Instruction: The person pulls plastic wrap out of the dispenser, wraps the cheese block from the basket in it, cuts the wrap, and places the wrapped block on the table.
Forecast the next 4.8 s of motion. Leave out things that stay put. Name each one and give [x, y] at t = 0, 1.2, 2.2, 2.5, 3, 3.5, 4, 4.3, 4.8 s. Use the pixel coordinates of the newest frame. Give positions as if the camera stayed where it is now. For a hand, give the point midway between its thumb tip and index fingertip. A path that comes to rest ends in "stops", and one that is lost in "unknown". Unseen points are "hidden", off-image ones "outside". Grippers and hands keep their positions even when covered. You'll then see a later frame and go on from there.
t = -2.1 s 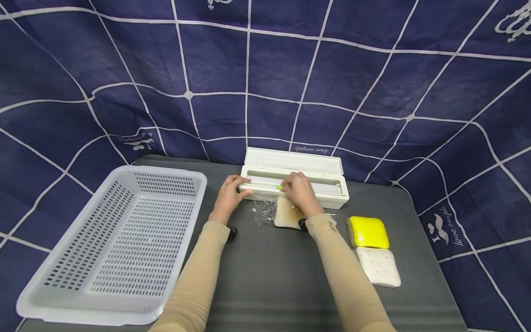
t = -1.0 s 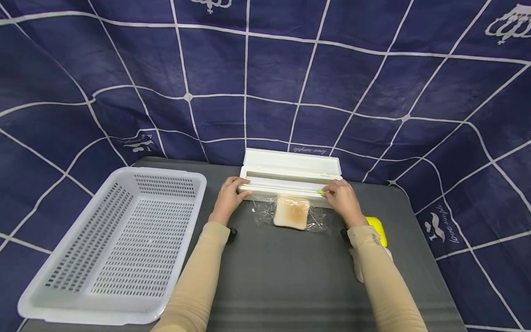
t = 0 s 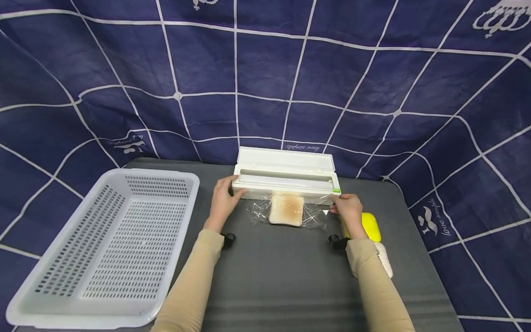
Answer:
toast-like block in plastic wrap: [286, 209] [286, 209] [286, 209] [286, 209] [287, 210] [286, 212] [287, 231] [285, 243] [285, 245]
left hand: [237, 184] [240, 195] [246, 198] [246, 201] [253, 200] [253, 203] [251, 221] [251, 232] [243, 231]
right hand: [337, 197] [330, 200] [322, 206] [319, 206] [315, 208] [313, 206] [314, 226] [311, 237] [318, 238]

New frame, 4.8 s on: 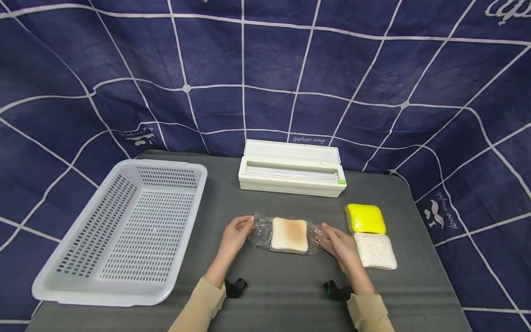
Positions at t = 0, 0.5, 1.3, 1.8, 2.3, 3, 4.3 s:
left hand: [249, 221] [258, 225] [257, 225] [258, 220] [259, 226] [256, 225] [291, 234]
right hand: [323, 230] [317, 232] [318, 233] [314, 229] [297, 237] [292, 240] [292, 236]

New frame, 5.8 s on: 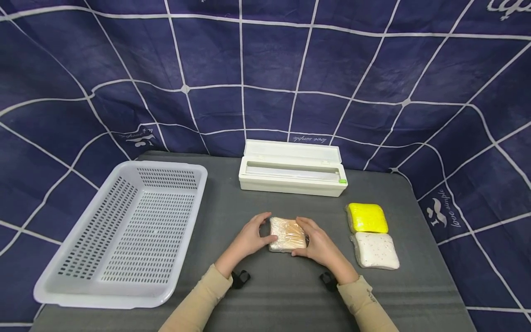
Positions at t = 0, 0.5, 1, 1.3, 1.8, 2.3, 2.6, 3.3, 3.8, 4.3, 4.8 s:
left hand: [271, 227] [277, 235] [278, 236] [278, 236] [279, 238] [279, 237] [277, 235] [279, 238] [279, 238] [269, 224] [269, 223]
right hand: [291, 239] [291, 239] [299, 233] [311, 234] [317, 231] [283, 236] [276, 236] [293, 233] [301, 239] [308, 229] [302, 227]

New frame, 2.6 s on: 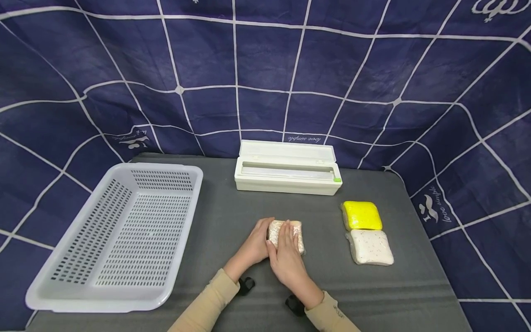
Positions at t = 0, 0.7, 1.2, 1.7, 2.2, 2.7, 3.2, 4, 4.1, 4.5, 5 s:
left hand: [274, 235] [276, 237] [276, 237] [266, 224] [266, 223] [268, 224] [267, 238] [261, 235] [257, 231] [251, 229] unknown
right hand: [273, 235] [290, 232] [297, 237] [305, 227] [299, 226] [303, 225] [299, 236] [296, 240] [294, 240] [289, 239] unknown

